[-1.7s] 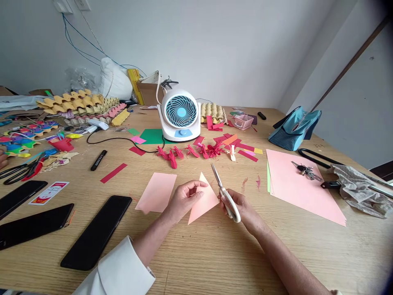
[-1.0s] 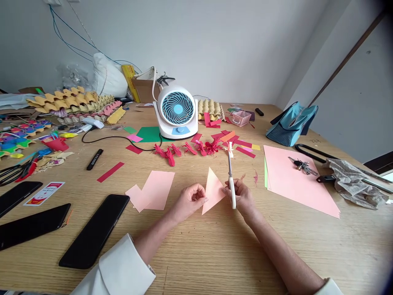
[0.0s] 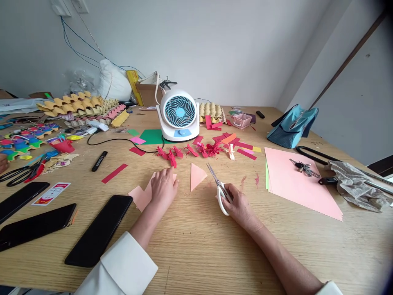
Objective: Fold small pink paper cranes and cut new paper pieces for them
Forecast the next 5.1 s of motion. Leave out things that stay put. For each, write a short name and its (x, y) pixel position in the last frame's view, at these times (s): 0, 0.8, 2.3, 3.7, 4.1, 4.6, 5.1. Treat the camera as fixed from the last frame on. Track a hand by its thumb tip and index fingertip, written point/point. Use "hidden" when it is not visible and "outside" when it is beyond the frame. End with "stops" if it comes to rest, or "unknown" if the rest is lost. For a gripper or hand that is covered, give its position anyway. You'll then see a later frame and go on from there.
rectangular pink paper sheet: (157, 188) (162, 190) (180, 198) (196, 191) (191, 185) (196, 186) (197, 186)
left hand: (176, 180)/(174, 168) (173, 181)/(164, 177) (191, 194)/(188, 188) (201, 186)/(201, 183) (195, 180)/(194, 175) (196, 181)/(194, 175) (190, 178)/(190, 176)
right hand: (219, 196)/(221, 193) (221, 190)/(222, 189) (215, 190)/(212, 187) (213, 193)/(210, 189) (210, 201)/(207, 192) (215, 198)/(210, 197) (213, 198)/(212, 198)

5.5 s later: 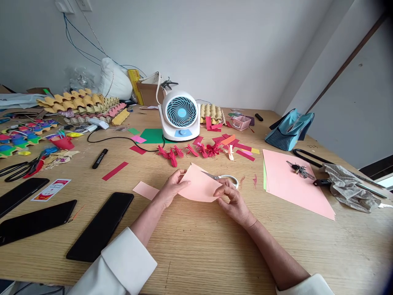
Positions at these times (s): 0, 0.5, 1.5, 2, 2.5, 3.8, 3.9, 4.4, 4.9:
rectangular pink paper sheet: (200, 184) (198, 191) (204, 195) (204, 191) stops
left hand: (194, 182)/(191, 174) (195, 183)/(194, 178) (202, 190)/(201, 192) (201, 187)/(197, 188) (203, 188)/(197, 191) (203, 189)/(198, 192) (204, 189)/(199, 192) (202, 188)/(197, 191) (200, 186)/(196, 189)
right hand: (215, 197)/(215, 198) (213, 197)/(217, 200) (214, 194)/(219, 198) (219, 189)/(223, 186) (223, 184)/(223, 185) (227, 182)/(225, 185) (227, 182)/(225, 184) (228, 182)/(225, 184) (224, 184)/(224, 183)

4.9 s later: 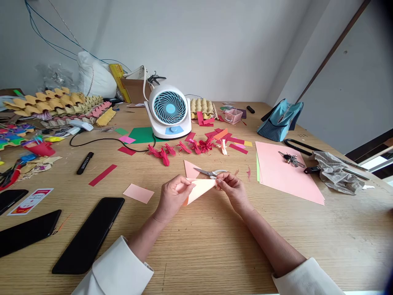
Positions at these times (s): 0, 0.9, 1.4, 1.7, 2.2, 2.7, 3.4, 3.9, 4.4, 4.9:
rectangular pink paper sheet: (199, 188) (197, 191) (197, 196) (197, 204) (197, 205) (195, 199) (189, 203) (191, 204) (193, 204) (188, 204)
left hand: (193, 184)/(188, 188) (192, 185)/(189, 172) (193, 190)/(192, 176) (193, 196)/(193, 183) (194, 198)/(194, 185) (200, 207)/(208, 204) (207, 227)/(213, 210) (202, 236)/(205, 213) (199, 240)/(203, 214) (201, 241)/(202, 214)
right hand: (217, 180)/(217, 179) (212, 187)/(213, 190) (211, 194)/(215, 197) (214, 202)/(216, 204) (214, 204)/(214, 204) (211, 201)/(204, 206) (212, 200)/(204, 203) (214, 201)/(206, 204) (215, 203)/(212, 202) (210, 214)/(201, 208)

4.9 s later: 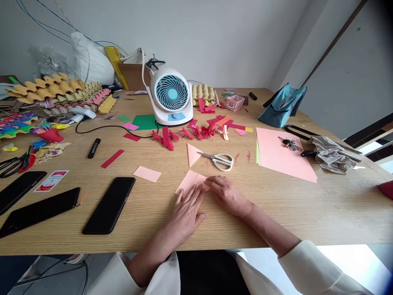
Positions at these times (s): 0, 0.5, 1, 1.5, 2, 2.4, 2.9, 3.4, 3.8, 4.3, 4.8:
rectangular pink paper sheet: (192, 182) (193, 185) (196, 183) (199, 183) (208, 176) (204, 152) (206, 158) (199, 156) (195, 155) (189, 156) (202, 163)
left hand: (205, 212)/(205, 191) (184, 219)/(186, 197) (190, 192)/(184, 184) (193, 192)/(187, 185) (204, 185)/(205, 172) (202, 159)/(198, 162) (198, 159)/(195, 166) (187, 153)/(184, 157) (184, 151)/(183, 155) (180, 150)/(180, 154) (194, 159)/(188, 159)
right hand: (213, 190)/(204, 186) (211, 203)/(204, 186) (211, 202)/(205, 187) (211, 202)/(207, 191) (214, 187)/(214, 183) (204, 163)/(206, 161) (199, 171)/(202, 173) (198, 174)/(203, 178) (197, 176)/(204, 182) (197, 178)/(202, 180) (204, 168)/(207, 174)

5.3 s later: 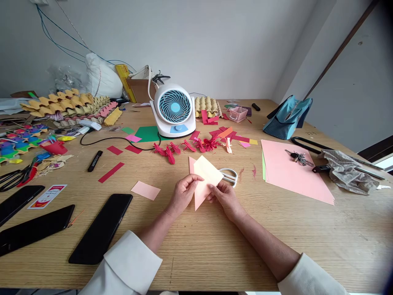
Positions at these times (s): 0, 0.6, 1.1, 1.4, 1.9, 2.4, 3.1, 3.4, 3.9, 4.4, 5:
white-handled scissors: (226, 176) (226, 176) (219, 174) (219, 174) (221, 174) (225, 168) (229, 165) (227, 167) (229, 168) (213, 188) (212, 190)
rectangular pink paper sheet: (206, 178) (203, 176) (179, 168) (178, 175) (196, 174) (205, 183) (206, 183) (203, 174) (201, 174) (182, 163) (183, 164)
left hand: (199, 181)/(203, 182) (197, 179)/(201, 179) (175, 169)/(173, 166) (175, 169)/(174, 167) (190, 174)/(191, 171) (201, 186)/(206, 182) (201, 186)/(206, 182) (199, 179)/(203, 173) (196, 177)/(199, 174) (179, 168)/(180, 162) (179, 168)/(179, 161)
right hand: (208, 184)/(209, 190) (211, 181)/(212, 188) (227, 179)/(224, 177) (225, 180)/(225, 175) (227, 179)/(226, 175) (229, 174)/(230, 172) (226, 173)/(227, 173) (225, 174)/(226, 175) (223, 177)/(225, 175) (211, 195)/(216, 200) (210, 197)/(217, 202)

